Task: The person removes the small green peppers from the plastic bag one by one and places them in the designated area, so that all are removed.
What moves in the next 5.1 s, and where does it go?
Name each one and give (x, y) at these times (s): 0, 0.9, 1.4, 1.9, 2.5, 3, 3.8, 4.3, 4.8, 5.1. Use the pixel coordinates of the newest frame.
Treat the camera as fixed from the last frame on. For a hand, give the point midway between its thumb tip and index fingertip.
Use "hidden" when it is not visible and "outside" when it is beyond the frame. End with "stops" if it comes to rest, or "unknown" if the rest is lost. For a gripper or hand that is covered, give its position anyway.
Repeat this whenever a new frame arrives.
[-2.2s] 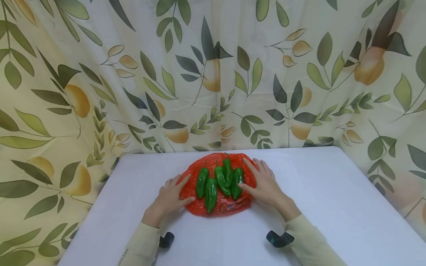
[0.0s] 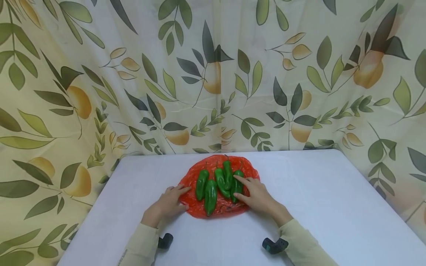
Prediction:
small green pepper: (237, 185) (238, 185) (238, 186) (241, 185) (251, 178) (263, 171) (270, 180) stops
right hand: (241, 185) (242, 184) (242, 184) (245, 182) (255, 174) (268, 167) (273, 174) (273, 172) (273, 163) (261, 166)

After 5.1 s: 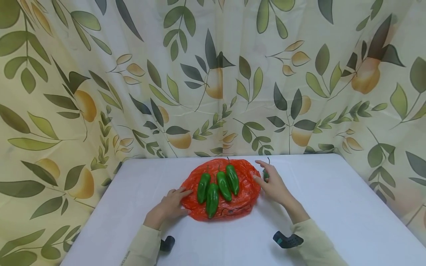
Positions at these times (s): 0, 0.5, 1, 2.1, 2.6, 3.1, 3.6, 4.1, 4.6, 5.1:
small green pepper: (232, 180) (232, 180) (233, 179) (238, 178) (246, 177) (258, 176) (272, 169) (281, 173) (285, 178) (285, 182)
right hand: (262, 169) (244, 177) (236, 178) (241, 179) (250, 179) (262, 178) (276, 173) (284, 174) (289, 178) (288, 181)

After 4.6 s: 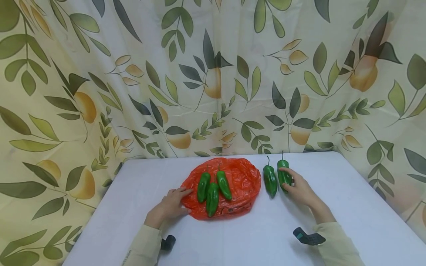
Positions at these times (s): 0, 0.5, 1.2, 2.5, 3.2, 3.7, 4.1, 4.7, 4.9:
right hand: (288, 176) (287, 180) (287, 177) (283, 169) (267, 174) (254, 177) (243, 179) (232, 181) (230, 183)

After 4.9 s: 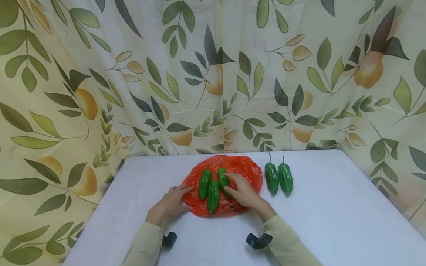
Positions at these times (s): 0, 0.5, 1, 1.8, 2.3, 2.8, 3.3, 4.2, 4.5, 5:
small green pepper: (224, 183) (225, 181) (226, 180) (229, 179) (236, 178) (245, 177) (256, 175) (279, 167) (282, 167) (291, 168)
right hand: (231, 181) (231, 183) (230, 183) (234, 181) (240, 179) (250, 179) (260, 180) (282, 171) (285, 171) (293, 171)

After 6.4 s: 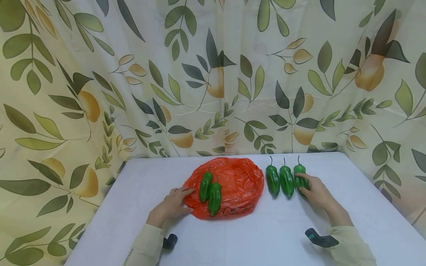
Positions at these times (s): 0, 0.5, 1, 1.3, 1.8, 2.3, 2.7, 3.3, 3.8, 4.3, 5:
right hand: (305, 181) (305, 182) (305, 182) (305, 180) (310, 175) (306, 170) (292, 171) (269, 180) (254, 188) (245, 191) (227, 193)

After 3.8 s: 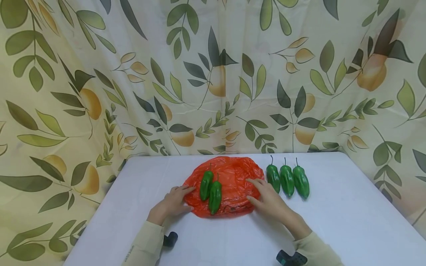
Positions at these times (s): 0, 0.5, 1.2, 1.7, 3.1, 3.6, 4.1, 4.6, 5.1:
small green pepper: (216, 197) (216, 197) (216, 197) (215, 197) (228, 193) (241, 190) (255, 185) (267, 179) (278, 174)
right hand: (254, 188) (246, 190) (228, 191) (222, 195) (231, 196) (245, 193) (259, 186) (271, 178) (283, 174)

